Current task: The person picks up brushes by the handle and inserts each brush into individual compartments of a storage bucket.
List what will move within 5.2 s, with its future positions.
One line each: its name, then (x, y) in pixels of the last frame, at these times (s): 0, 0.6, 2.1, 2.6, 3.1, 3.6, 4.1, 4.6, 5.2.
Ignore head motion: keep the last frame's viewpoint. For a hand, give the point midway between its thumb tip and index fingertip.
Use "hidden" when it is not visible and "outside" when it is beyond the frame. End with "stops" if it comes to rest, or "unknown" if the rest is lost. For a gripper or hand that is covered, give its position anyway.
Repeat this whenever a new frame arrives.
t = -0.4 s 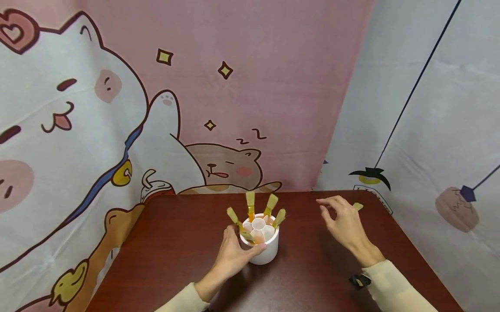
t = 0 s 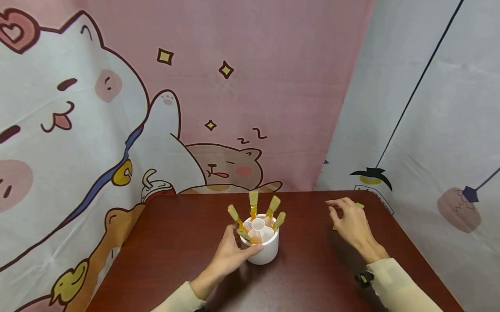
paintbrush with orange handle: (358, 206) (345, 218) (338, 216) (339, 217) (337, 213) (331, 211) (326, 216) (318, 223) (304, 228)
right hand: (335, 207) (347, 209) (344, 219) (343, 218) (342, 214) (335, 210) (328, 213) (323, 218) (310, 224)

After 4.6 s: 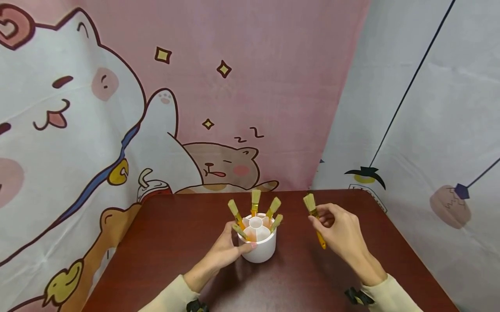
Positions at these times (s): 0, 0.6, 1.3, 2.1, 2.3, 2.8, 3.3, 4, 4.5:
paintbrush with orange handle: (316, 219) (302, 223) (281, 219) (270, 226) (267, 230) (264, 235) stops
right hand: (319, 215) (307, 221) (287, 219) (275, 227) (273, 230) (270, 237) (269, 239) stops

